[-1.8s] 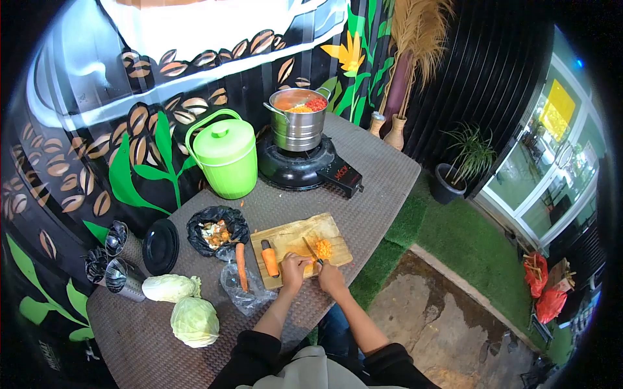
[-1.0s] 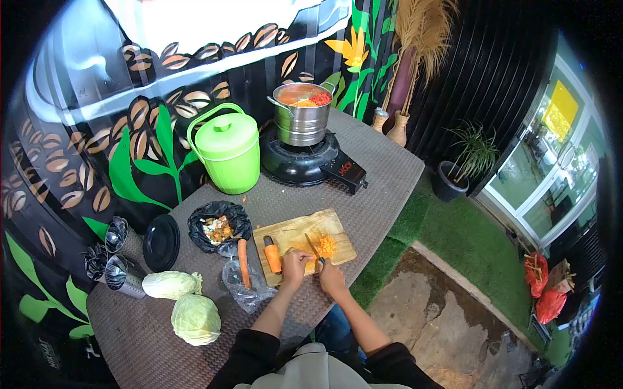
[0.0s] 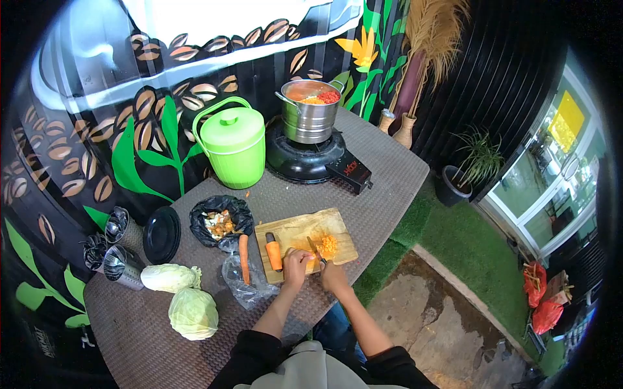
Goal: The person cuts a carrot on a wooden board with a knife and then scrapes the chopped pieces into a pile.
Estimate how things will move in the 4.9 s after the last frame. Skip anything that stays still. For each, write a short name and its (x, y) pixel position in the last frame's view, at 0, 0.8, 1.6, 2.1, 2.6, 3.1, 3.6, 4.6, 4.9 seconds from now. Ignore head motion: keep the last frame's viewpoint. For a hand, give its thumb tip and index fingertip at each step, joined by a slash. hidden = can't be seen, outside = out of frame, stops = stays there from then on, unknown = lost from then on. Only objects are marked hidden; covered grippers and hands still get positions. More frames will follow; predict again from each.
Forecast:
thick peeled carrot piece: (274, 255) (274, 255) (274, 255) (274, 255) (274, 255) (274, 255) (274, 255) (274, 250) (300, 256)
left hand: (311, 257)/(309, 255) (308, 257)/(307, 254) (307, 260)/(308, 257) (307, 258)/(307, 256) (308, 258)/(304, 255) (307, 257)/(306, 254) (304, 259)/(303, 256) (281, 256)/(267, 240) (300, 262)/(305, 244)

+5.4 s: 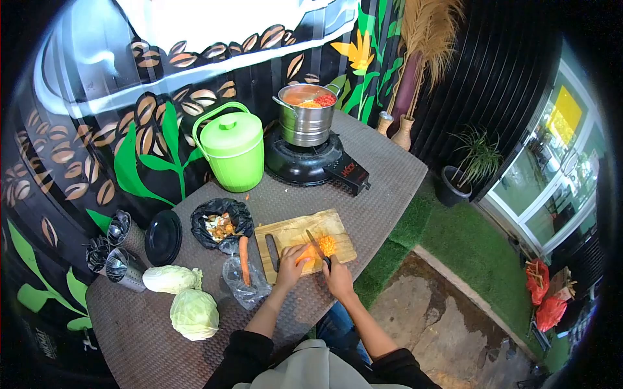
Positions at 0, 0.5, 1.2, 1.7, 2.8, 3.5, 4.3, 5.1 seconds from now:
kitchen knife: (317, 247) (314, 248) (311, 247) (311, 249) (328, 248) (324, 258) (321, 253) (317, 248)
thick peeled carrot piece: (306, 255) (307, 255) (305, 253) (303, 253) (264, 254) stops
right hand: (324, 263)/(331, 264) (320, 262)/(326, 262) (312, 260)/(319, 258) (312, 266)/(319, 266) (331, 263)/(332, 267) (327, 271)/(332, 270) (326, 267)/(333, 266) (321, 261)/(328, 261)

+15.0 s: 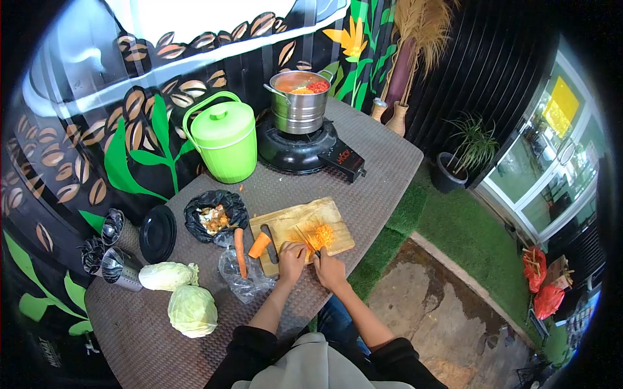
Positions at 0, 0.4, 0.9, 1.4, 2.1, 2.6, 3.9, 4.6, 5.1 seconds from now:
kitchen knife: (307, 241) (314, 247) (319, 252) (331, 249) (336, 246) (335, 250) (321, 255) stops
left hand: (304, 248)/(304, 245) (307, 249)/(299, 247) (317, 260)/(319, 256) (311, 245)/(312, 243) (305, 249)/(319, 243) (313, 254)/(318, 241) (306, 255)/(304, 245) (302, 253)/(302, 245) (299, 251)/(300, 246)
right hand: (315, 257)/(324, 255) (328, 259)/(334, 251) (329, 263)/(334, 253) (344, 265)/(350, 258) (346, 265)/(352, 260) (343, 268)/(350, 263) (330, 272)/(337, 275) (329, 268)/(334, 271) (323, 269)/(330, 267)

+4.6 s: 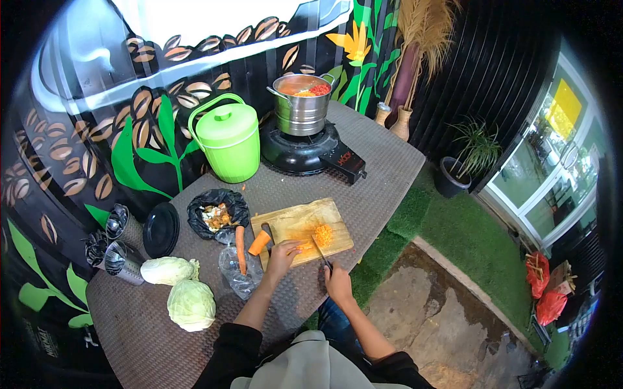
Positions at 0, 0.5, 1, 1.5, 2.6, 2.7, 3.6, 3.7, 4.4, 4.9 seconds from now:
kitchen knife: (319, 251) (315, 251) (316, 252) (317, 251) (309, 244) (308, 240) (306, 237) (309, 236) (306, 240) (305, 238)
right hand: (327, 266)/(332, 270) (321, 267)/(328, 265) (323, 267)/(328, 271) (323, 268)/(329, 271) (315, 260)/(322, 262) (314, 257)/(321, 258) (311, 250)/(318, 252) (314, 246)/(321, 247) (308, 255)/(316, 258) (308, 255)/(317, 258)

